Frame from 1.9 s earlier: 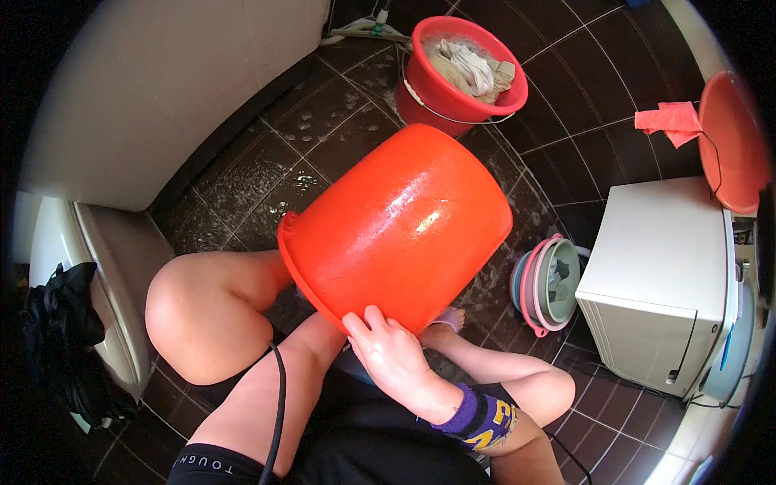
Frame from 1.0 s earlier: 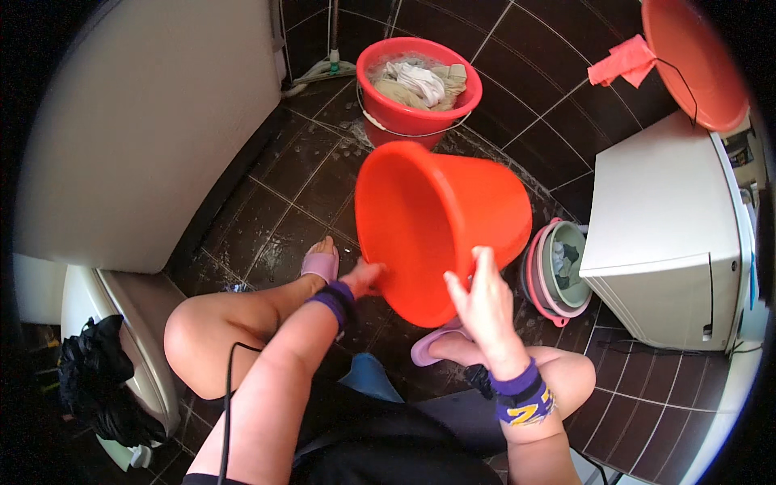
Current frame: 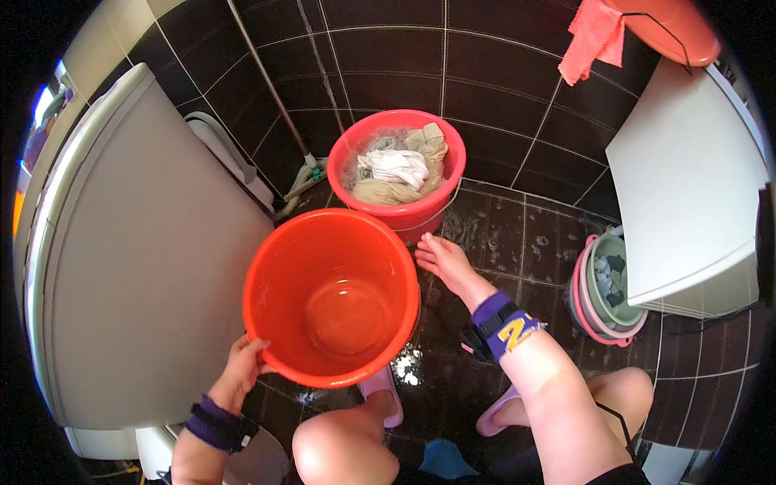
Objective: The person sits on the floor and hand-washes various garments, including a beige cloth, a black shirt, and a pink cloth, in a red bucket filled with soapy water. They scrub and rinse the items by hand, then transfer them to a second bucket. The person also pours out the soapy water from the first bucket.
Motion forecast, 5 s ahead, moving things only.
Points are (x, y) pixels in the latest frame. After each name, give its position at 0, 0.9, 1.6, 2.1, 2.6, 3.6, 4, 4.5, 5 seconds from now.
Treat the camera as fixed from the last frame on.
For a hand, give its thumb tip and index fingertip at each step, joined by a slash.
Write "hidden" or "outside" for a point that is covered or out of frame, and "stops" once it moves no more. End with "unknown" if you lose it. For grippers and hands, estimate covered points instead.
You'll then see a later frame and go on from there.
orange-red plastic bucket: (332, 298) (267, 302) (329, 244) (386, 194) (387, 177) (394, 186) stops
pink-red laundry bucket: (396, 171) (420, 217) (463, 332) (463, 340) (463, 343) (451, 336) stops
white garment: (395, 167) (395, 167) (395, 167) (395, 167) (395, 167) (473, 356) (465, 353) (453, 341) (459, 353)
light grey garment: (381, 143) (381, 143) (381, 143) (381, 143) (381, 143) (457, 313) (451, 328) (449, 323) (459, 335)
left hand: (266, 341)/(271, 333) (220, 370)/(222, 359) (282, 281)/(282, 278) (352, 229)/(360, 228) (370, 214)/(377, 213) (439, 338)/(450, 309) (418, 390)/(449, 351) (427, 384)/(430, 359) (438, 401)/(433, 381)
right hand: (427, 234)/(421, 238) (453, 272)/(449, 274) (498, 407)/(494, 404) (455, 431)/(445, 427) (454, 420)/(444, 415) (487, 390)/(487, 362) (466, 405)/(472, 385) (456, 376)/(457, 372) (465, 395)/(470, 388)

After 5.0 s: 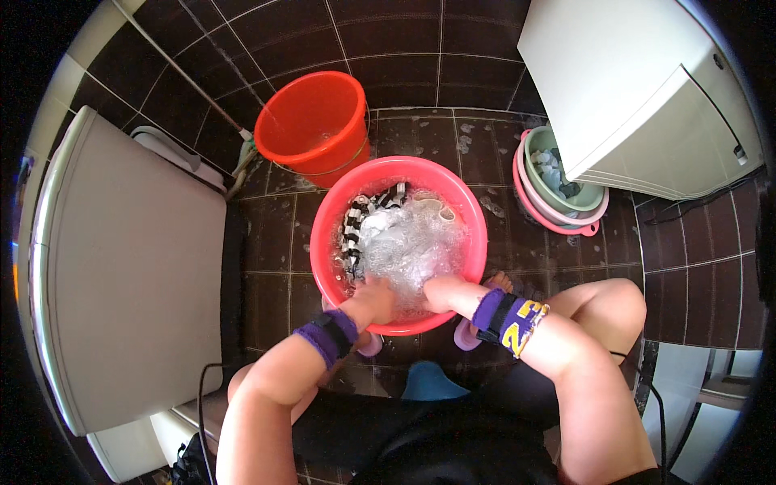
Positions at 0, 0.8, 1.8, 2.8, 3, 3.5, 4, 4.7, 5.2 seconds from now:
bright pink shorts: hidden hidden hidden (409, 241) (392, 243) (391, 253) (413, 277) (411, 307) (435, 340)
white garment: (412, 267) (427, 307) (454, 330) stops
light grey garment: (392, 240) (393, 275) (408, 292) (404, 342) stops
cream ribbed garment: (434, 215) (434, 215) (432, 249) hidden hidden hidden hidden hidden hidden
black-and-white striped garment: (359, 218) (359, 218) (359, 218) (404, 278) (387, 279) (376, 295) (359, 298) stops
left hand: (399, 316)/(394, 299) (416, 341)/(409, 336) (409, 332)/(399, 298) (394, 305)/(393, 283) (402, 320)/(402, 291) (412, 336)/(413, 323) (415, 293)/(414, 273) (351, 320)/(355, 294) (263, 355)/(238, 285)
right hand: (427, 306)/(432, 299) (437, 335)/(442, 327) (430, 304)/(419, 265) (435, 297)/(435, 292) (412, 238)/(410, 232) (394, 276)/(404, 278) (406, 352)/(414, 346) (459, 339)/(457, 327) (587, 288)/(570, 256)

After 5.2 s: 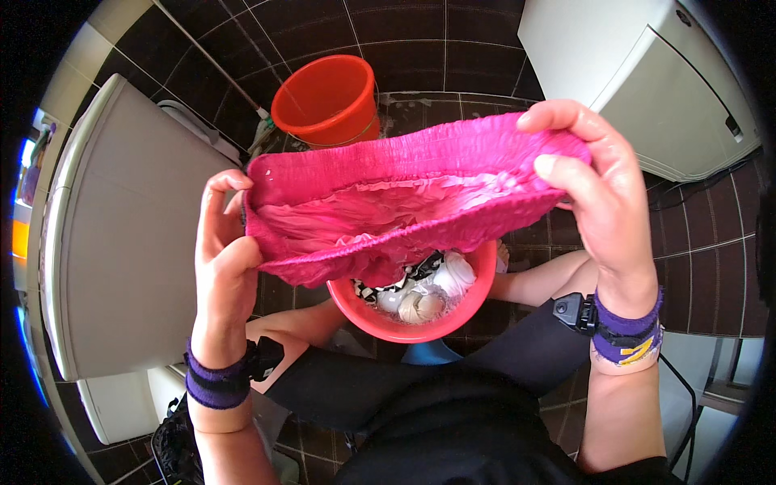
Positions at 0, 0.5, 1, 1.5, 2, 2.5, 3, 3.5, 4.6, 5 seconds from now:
bright pink shorts: (406, 200) (403, 243) (405, 240) (400, 247) (395, 228) (383, 174) (399, 252) (402, 252) (390, 221) (371, 169)
left hand: (262, 250)/(252, 178) (369, 274)/(379, 232) (386, 288)/(386, 229) (385, 271)/(382, 245) (341, 263)/(336, 219) (209, 204)/(218, 102) (370, 262)/(370, 215) (385, 281)/(390, 241) (323, 249)/(323, 217) (208, 199)/(222, 155)
right hand: (542, 166)/(518, 135) (444, 256)/(426, 216) (432, 261)/(409, 225) (423, 243)/(424, 243) (465, 220)/(445, 184) (548, 64)/outside (434, 250)/(414, 208) (423, 276)/(407, 229) (469, 185)/(435, 180) (522, 66)/(459, 19)

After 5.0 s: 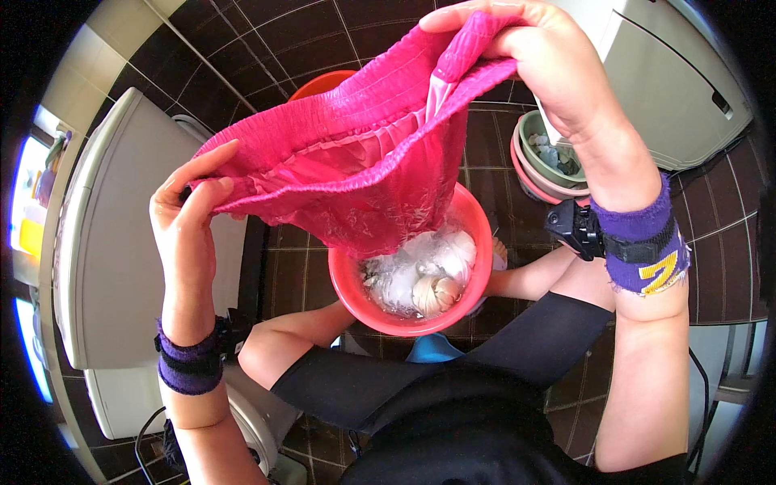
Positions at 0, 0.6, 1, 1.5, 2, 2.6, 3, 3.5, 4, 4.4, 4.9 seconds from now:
bright pink shorts: (364, 158) (411, 247) (417, 248) (415, 249) (405, 252) (400, 238) (376, 243) (355, 237) (377, 242) (376, 255) (380, 256)
left hand: (228, 188)/(241, 152) (388, 277)/(390, 230) (391, 278)/(395, 251) (402, 276)/(394, 264) (361, 296)/(360, 265) (375, 236)/(386, 244) (348, 258)/(359, 231) (284, 234)/(304, 231) (375, 227)/(370, 203) (360, 228)/(371, 218) (379, 240)/(370, 222)
right hand: (488, 63)/(431, 29) (430, 261)/(412, 227) (416, 250)/(408, 231) (419, 239)/(416, 232) (463, 244)/(446, 244) (380, 260)/(377, 250) (434, 228)/(399, 252) (415, 203)/(397, 203) (408, 225)/(361, 233) (378, 261)/(409, 239) (370, 281)/(390, 230)

